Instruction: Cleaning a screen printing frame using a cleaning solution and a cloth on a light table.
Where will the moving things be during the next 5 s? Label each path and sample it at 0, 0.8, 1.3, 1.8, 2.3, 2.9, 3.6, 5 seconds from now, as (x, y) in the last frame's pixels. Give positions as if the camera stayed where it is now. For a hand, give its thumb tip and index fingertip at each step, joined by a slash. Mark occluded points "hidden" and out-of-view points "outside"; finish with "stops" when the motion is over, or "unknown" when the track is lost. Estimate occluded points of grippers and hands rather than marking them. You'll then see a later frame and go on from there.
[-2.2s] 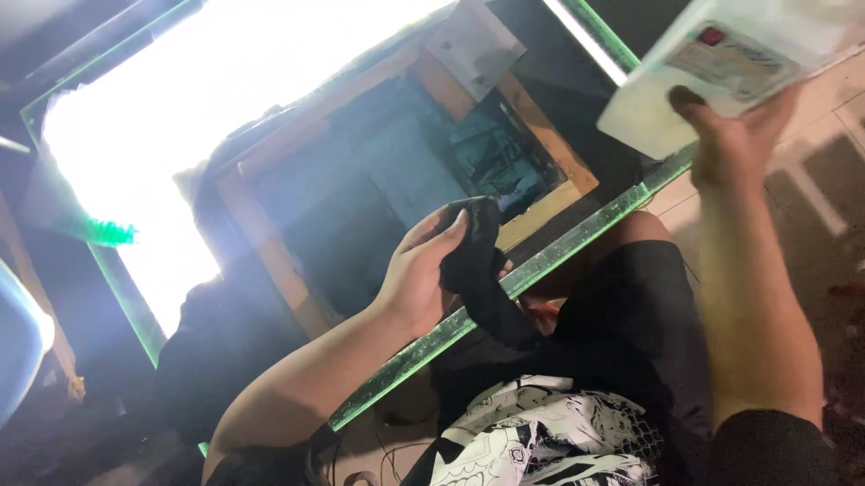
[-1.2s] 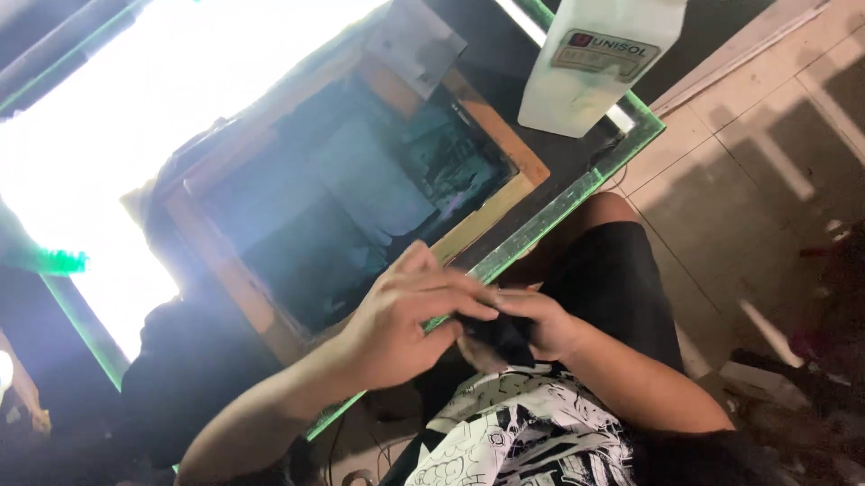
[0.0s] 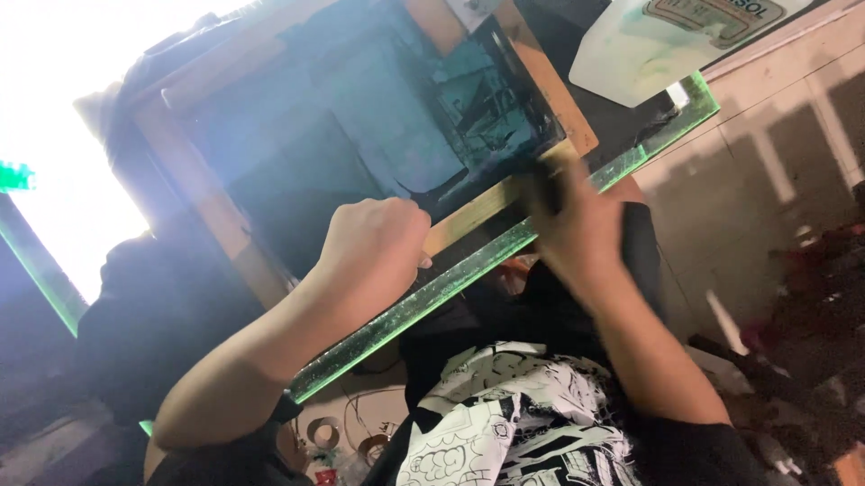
small black cloth: (538, 189) (579, 152) (469, 232) (500, 217) (514, 202) (495, 211) (481, 203) (503, 201)
left hand: (428, 257)/(395, 265) (410, 253)/(394, 273) (424, 257)/(399, 270) (426, 262)/(401, 268) (433, 259)/(409, 255) (445, 257)/(418, 244) (433, 256)/(398, 273) (426, 264)/(394, 273)
right hand: (526, 192)/(542, 165) (569, 158)/(580, 130) (473, 255)/(458, 209) (501, 225)/(494, 196) (533, 200)/(506, 187) (531, 205)/(496, 198) (503, 207)/(484, 194) (526, 200)/(502, 184)

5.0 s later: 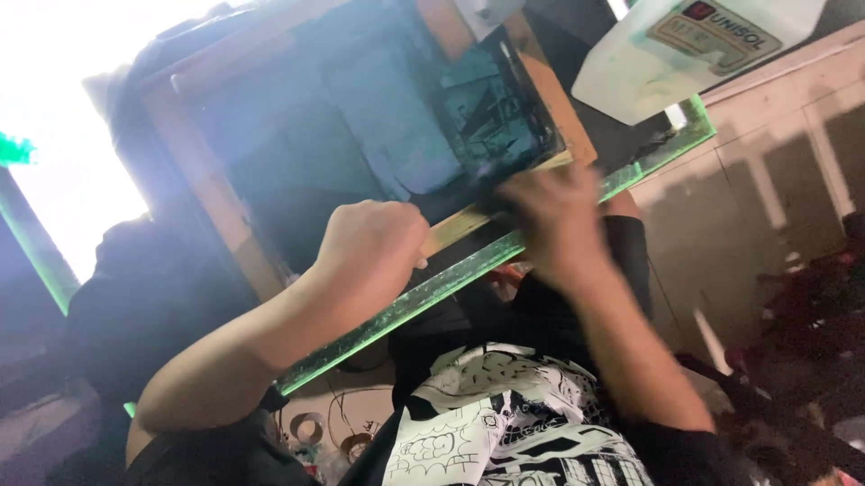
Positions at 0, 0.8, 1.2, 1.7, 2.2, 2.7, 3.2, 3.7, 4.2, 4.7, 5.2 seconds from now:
small black cloth: (500, 205) (477, 229) (454, 242) (469, 230) (548, 185) (457, 250) (447, 227) (465, 241) (518, 213) (558, 189) (456, 244)
right hand: (522, 205)/(501, 188) (484, 248)/(489, 218) (459, 263)/(467, 237) (470, 240)/(481, 228) (534, 185)/(557, 167) (455, 259)/(456, 234) (452, 244)/(460, 218) (464, 265)/(472, 232) (497, 243)/(537, 201) (540, 185)/(569, 179) (461, 268)/(465, 247)

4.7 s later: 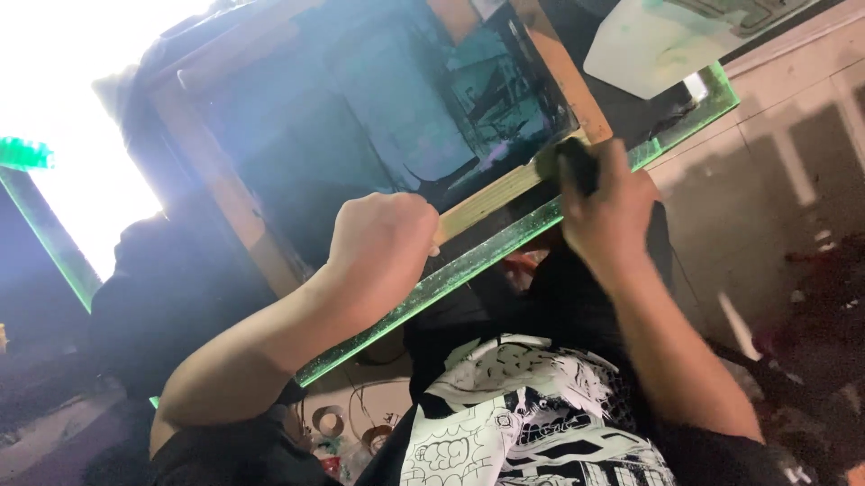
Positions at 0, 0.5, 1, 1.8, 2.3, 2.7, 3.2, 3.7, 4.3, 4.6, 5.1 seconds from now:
small black cloth: (572, 166) (467, 228) (435, 241) (423, 243) (450, 242) (428, 254) (449, 246) (422, 261) (542, 187) (415, 282) (529, 266)
left hand: (431, 244)/(401, 264) (430, 237)/(399, 250) (402, 236)/(374, 252) (404, 240)/(370, 238) (393, 234)/(369, 236) (400, 238)/(376, 234) (391, 238)/(370, 239) (401, 238)/(372, 239) (391, 244)/(370, 243) (393, 236)/(370, 242) (497, 295)/(487, 253)
right hand: (552, 163)/(583, 155) (474, 253)/(477, 231) (448, 272)/(453, 242) (425, 259)/(432, 234) (456, 267)/(462, 237) (437, 276)/(440, 250) (462, 271)/(460, 236) (435, 291)/(436, 262) (539, 206)/(560, 180) (420, 303)/(421, 277) (542, 276)/(539, 239)

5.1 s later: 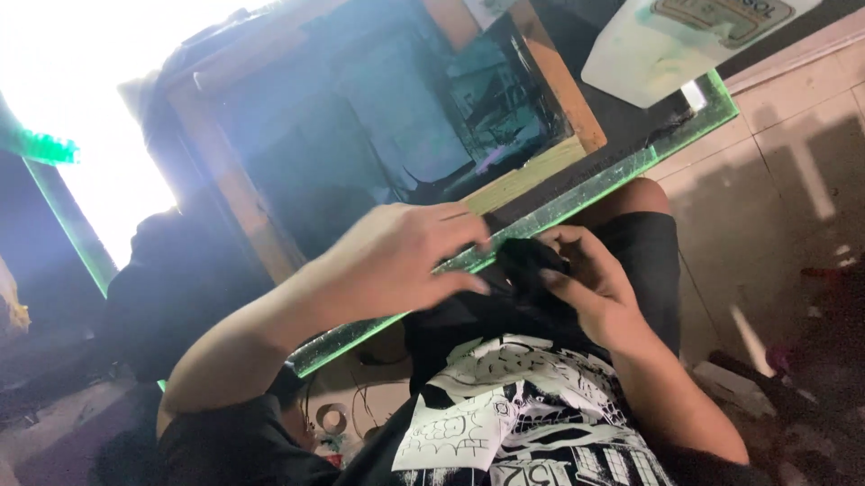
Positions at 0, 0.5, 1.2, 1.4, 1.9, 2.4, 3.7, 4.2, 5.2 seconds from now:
small black cloth: (524, 267) (528, 269) (530, 285) (551, 283) (536, 280) (552, 296) (567, 215) (490, 193) (502, 207)
left hand: (487, 292)/(480, 252) (502, 240)/(500, 234) (487, 228)/(503, 235) (504, 245)/(517, 242) (492, 254)/(502, 257) (527, 309)/(522, 261) (458, 283)/(461, 266) (449, 267)/(419, 241) (438, 260)/(420, 234)
right hand: (537, 278)/(535, 241) (545, 264)/(550, 232) (561, 270)/(551, 279) (604, 279)/(559, 247) (519, 307)/(527, 229) (565, 315)/(584, 311) (561, 241)/(522, 217) (480, 248)/(492, 230) (484, 261)/(499, 240)

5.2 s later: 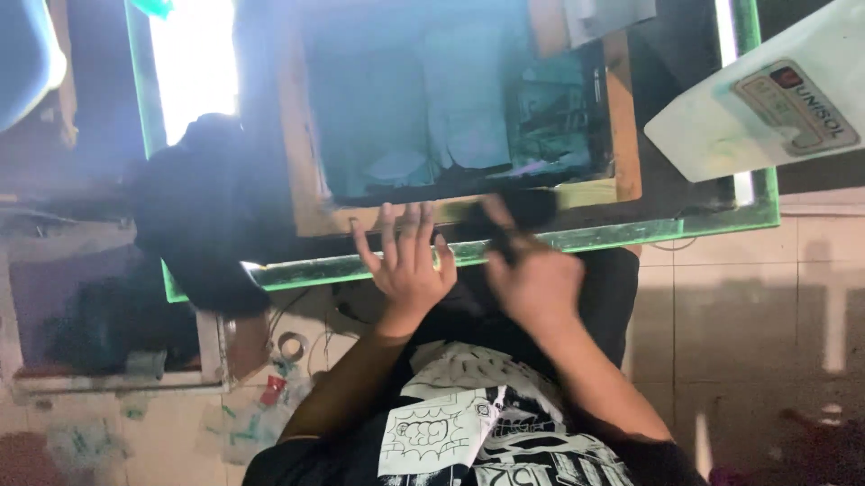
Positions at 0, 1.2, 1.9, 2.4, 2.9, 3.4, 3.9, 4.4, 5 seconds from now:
small black cloth: (516, 216) (609, 220) (489, 209) (451, 218) (455, 225) (461, 220) (457, 210) (497, 208) (466, 216)
left hand: (439, 238)/(432, 207) (443, 242)/(438, 211) (417, 251)/(420, 255) (407, 248)/(407, 257) (443, 245)/(412, 252) (412, 235)/(418, 249) (407, 231)/(416, 240) (410, 223)/(426, 210) (420, 234)/(429, 224)
right hand: (478, 256)/(500, 245) (571, 238)/(576, 238) (449, 249)/(482, 243) (420, 261)/(440, 245) (428, 270)/(444, 253) (431, 263)/(450, 254) (422, 250)/(439, 227) (473, 251)/(475, 201) (428, 254)/(442, 231)

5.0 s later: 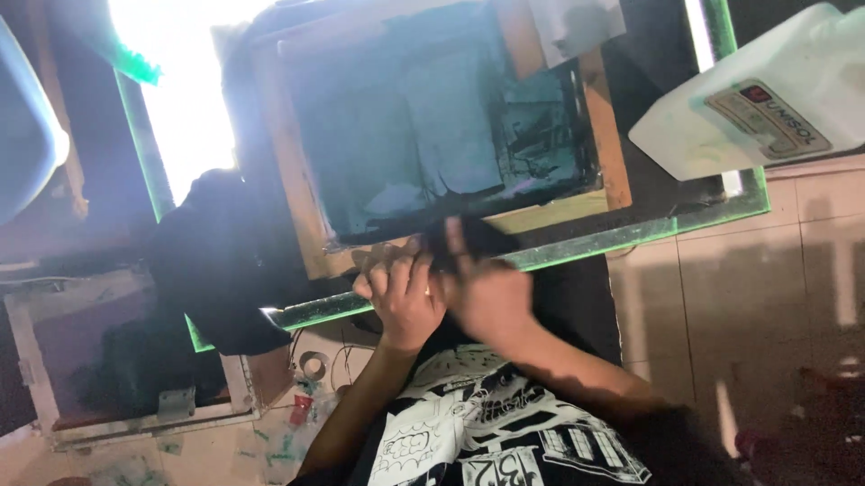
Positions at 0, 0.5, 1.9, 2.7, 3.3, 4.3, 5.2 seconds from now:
small black cloth: (468, 240) (598, 219) (631, 232) (519, 280) (506, 278) (529, 331) (431, 264)
left hand: (427, 266)/(434, 254) (429, 266)/(434, 245) (480, 288)/(443, 252) (499, 285)/(493, 266) (486, 288)/(502, 281) (492, 335)/(488, 328) (381, 268)/(387, 263)
right hand: (437, 282)/(447, 257) (568, 245)/(571, 194) (595, 257)/(615, 244) (542, 278)/(531, 312) (566, 292)/(637, 242) (523, 339)/(540, 326) (435, 291)/(382, 253)

